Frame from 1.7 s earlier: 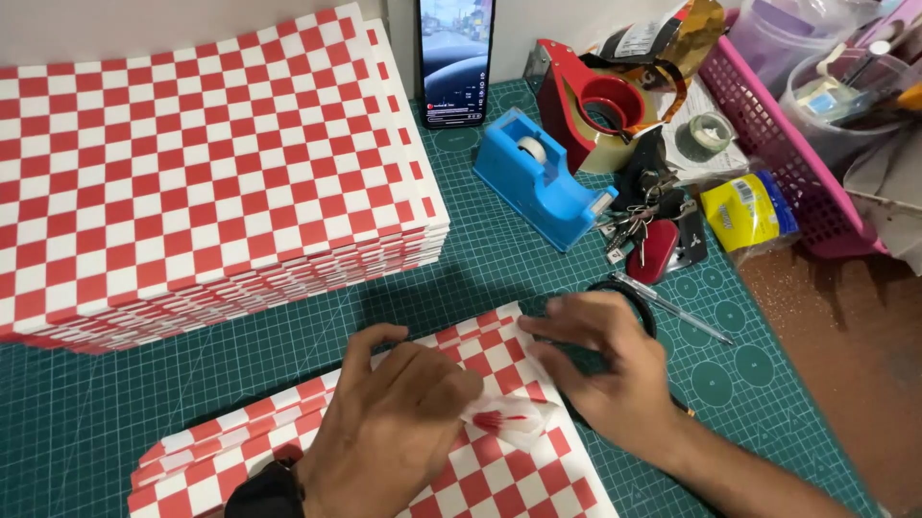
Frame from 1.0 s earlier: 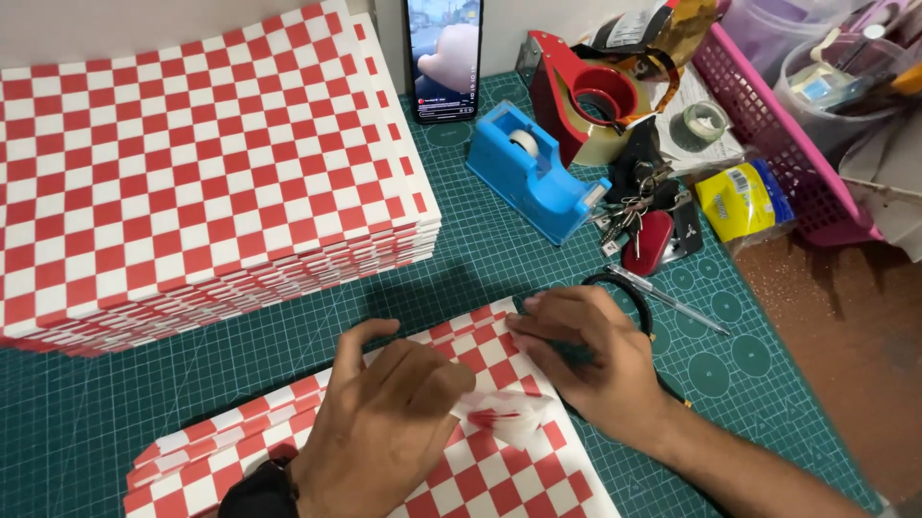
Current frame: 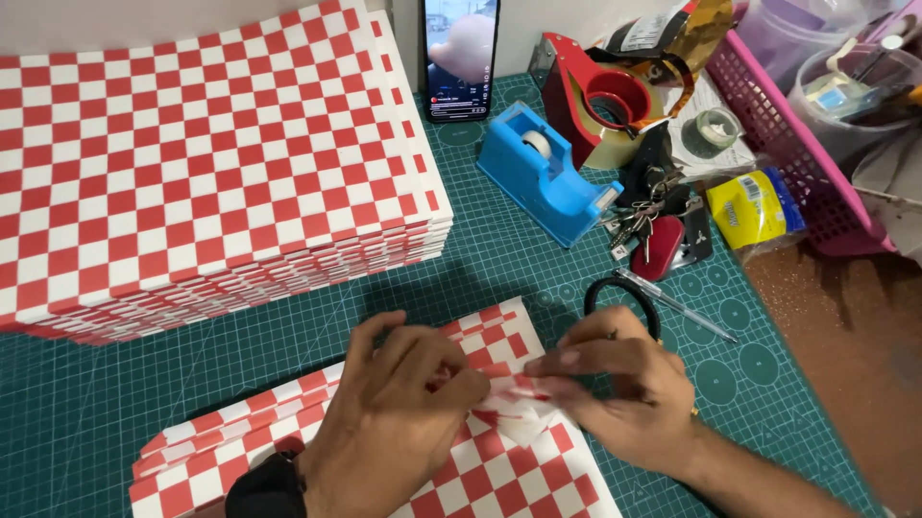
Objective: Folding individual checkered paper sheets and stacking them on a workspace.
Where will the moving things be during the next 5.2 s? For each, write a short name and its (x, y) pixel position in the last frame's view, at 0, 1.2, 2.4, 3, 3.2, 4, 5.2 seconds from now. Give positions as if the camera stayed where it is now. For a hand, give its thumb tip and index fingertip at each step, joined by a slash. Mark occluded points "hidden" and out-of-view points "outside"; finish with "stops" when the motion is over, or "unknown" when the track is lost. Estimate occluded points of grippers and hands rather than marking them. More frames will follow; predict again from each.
right hand: (537, 384)/(568, 365) (548, 384)/(577, 370) (557, 373)/(577, 359) (551, 359)/(559, 352) (522, 355)/(542, 327) (546, 377)/(565, 356) (561, 350)/(561, 343)

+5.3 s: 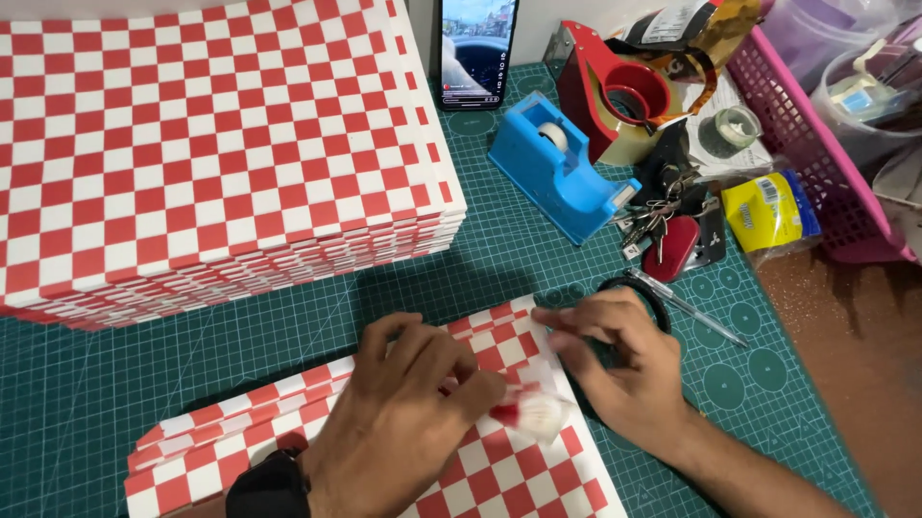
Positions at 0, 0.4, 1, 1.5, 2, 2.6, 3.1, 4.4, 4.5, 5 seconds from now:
left hand: (509, 390)/(481, 393) (469, 376)/(478, 390) (479, 385)/(474, 406) (473, 373)/(474, 397) (484, 377)/(481, 395) (471, 382)/(478, 395) (476, 383)/(479, 408) (464, 380)/(483, 404) (450, 393)/(485, 394) (441, 390)/(485, 391)
right hand: (556, 335)/(566, 324) (537, 348)/(553, 329) (537, 351)/(558, 330) (548, 348)/(571, 326) (554, 384)/(577, 384) (555, 368)/(568, 363) (541, 354)/(566, 326) (568, 384)/(582, 373) (558, 358)/(565, 331) (548, 357)/(550, 329)

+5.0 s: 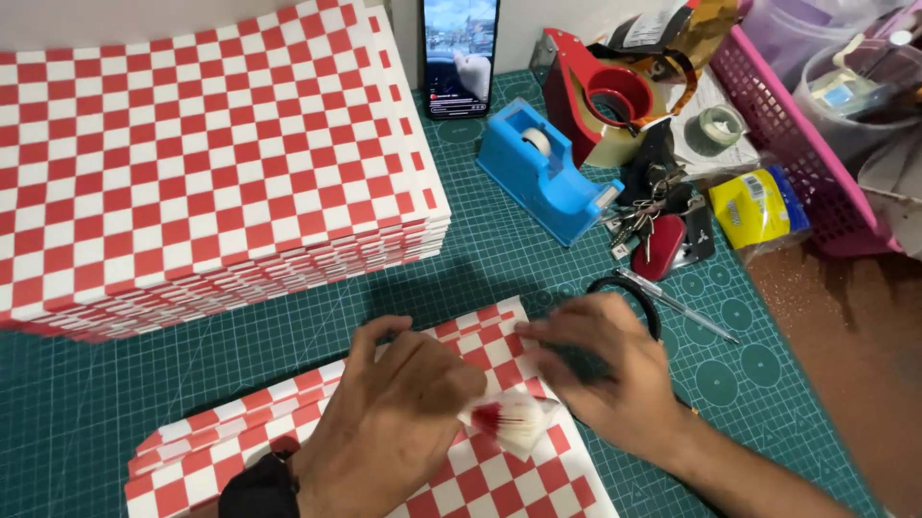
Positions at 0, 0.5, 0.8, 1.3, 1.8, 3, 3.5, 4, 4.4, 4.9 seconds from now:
left hand: (428, 391)/(468, 390) (428, 388)/(467, 388) (455, 378)/(463, 400) (456, 384)/(468, 394) (457, 376)/(466, 393) (457, 380)/(465, 395) (450, 379)/(459, 399) (442, 379)/(464, 386) (463, 382)/(472, 397) (440, 375)/(466, 394)
right hand: (531, 355)/(533, 327) (525, 355)/(537, 322) (543, 380)/(571, 362) (539, 392)/(559, 357) (528, 368)/(548, 340) (525, 359)/(556, 329) (529, 352)/(552, 323) (527, 352)/(553, 322) (550, 357)/(573, 329) (544, 360)/(561, 340)

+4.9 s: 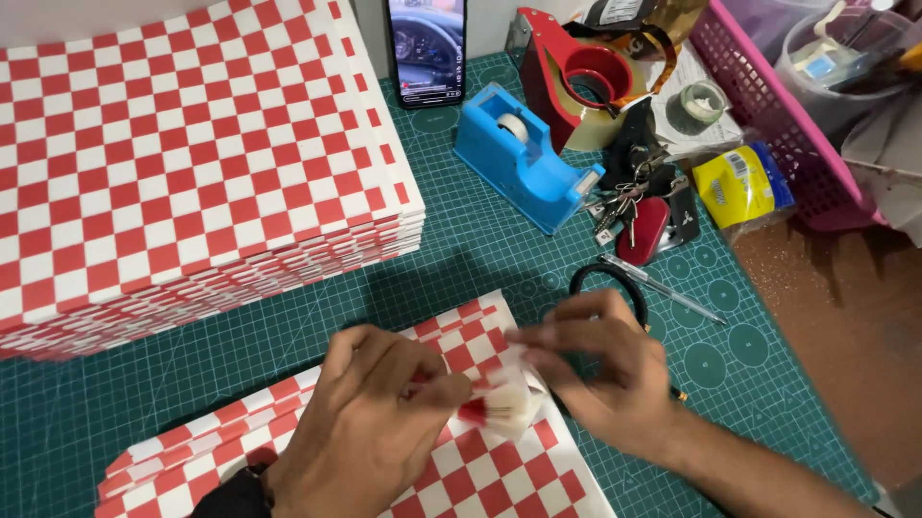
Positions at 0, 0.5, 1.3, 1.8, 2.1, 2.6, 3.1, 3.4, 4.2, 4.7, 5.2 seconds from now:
left hand: (421, 377)/(447, 396) (436, 382)/(449, 401) (431, 384)/(443, 388) (430, 379)/(448, 395) (442, 378)/(445, 396) (423, 378)/(441, 388) (446, 380)/(445, 395) (427, 373)/(442, 397) (437, 383)/(448, 393) (442, 380)/(453, 388) (449, 384)/(447, 386)
right hand: (528, 357)/(543, 336) (533, 351)/(550, 333) (519, 347)/(543, 312) (525, 386)/(552, 366) (512, 345)/(522, 312) (527, 340)/(547, 316) (538, 352)/(558, 346) (509, 350)/(532, 322) (536, 381)/(555, 375) (520, 374)/(549, 359) (510, 366)/(530, 354)

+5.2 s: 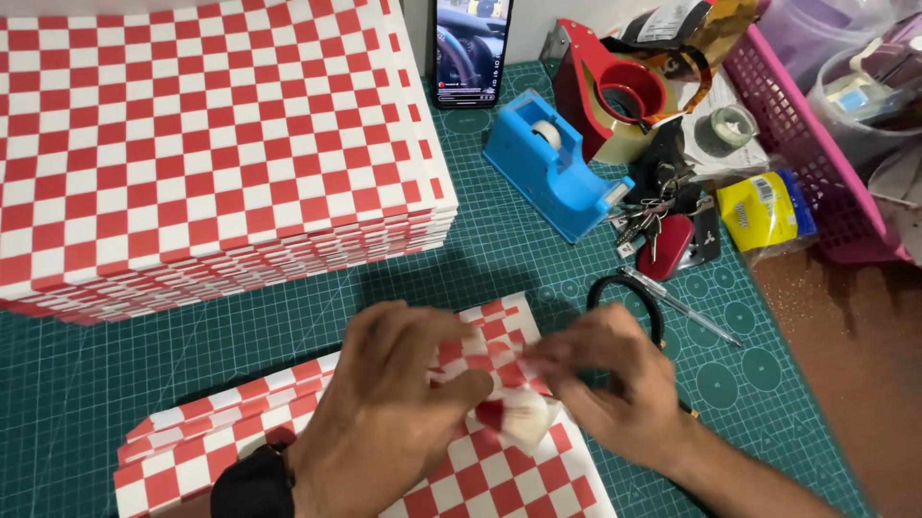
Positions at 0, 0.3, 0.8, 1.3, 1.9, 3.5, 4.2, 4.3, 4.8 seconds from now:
bunch of red-and-white checkered paper sheets: (432, 458) (435, 458) (421, 455) (420, 452) (420, 459) outside outside outside outside
left hand: (472, 382)/(472, 383) (452, 377)/(476, 380) (464, 392)/(474, 400) (486, 403)/(494, 404) (479, 449)/(501, 431) outside outside outside outside
right hand: (535, 369)/(558, 358) (530, 350)/(550, 329) (555, 425)/(567, 410) (556, 437)/(600, 423) (553, 451)/(512, 407) (561, 420)/(513, 418) (566, 375)/(537, 373) (566, 388)/(531, 380) (560, 422)/(513, 422)

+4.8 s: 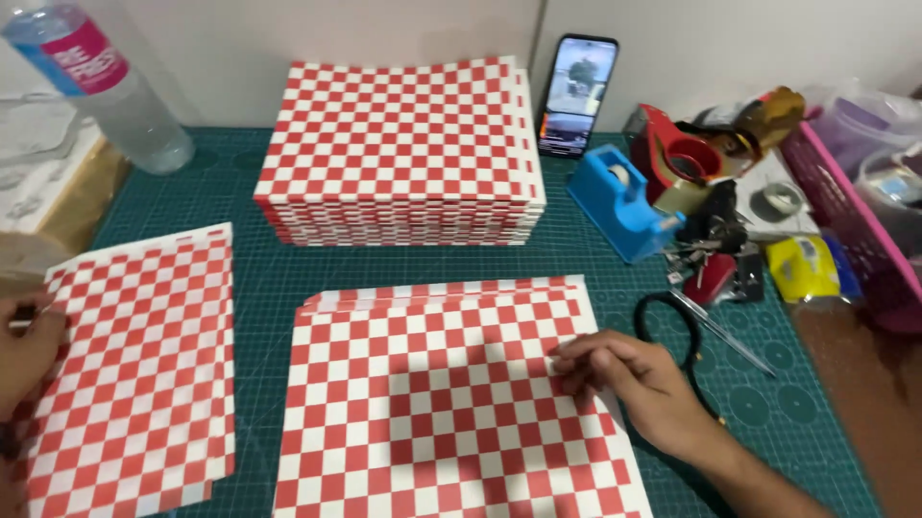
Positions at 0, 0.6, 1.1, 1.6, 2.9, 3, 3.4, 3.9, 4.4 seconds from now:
bunch of red-and-white checkered paper sheets: (127, 371) (133, 363) (155, 362) (149, 364) (198, 317) stops
left hand: (59, 309)/(50, 298) (67, 303)/(46, 298) (83, 309)/(72, 294) (84, 304)/(70, 292) unknown
right hand: (595, 351)/(559, 355) (591, 355)/(557, 358) (594, 354)/(562, 358) (597, 349)/(565, 350) (608, 343)/(582, 342) (599, 359)/(574, 354) (587, 364)/(567, 377) (587, 363)/(567, 368) (601, 318)/(605, 296)

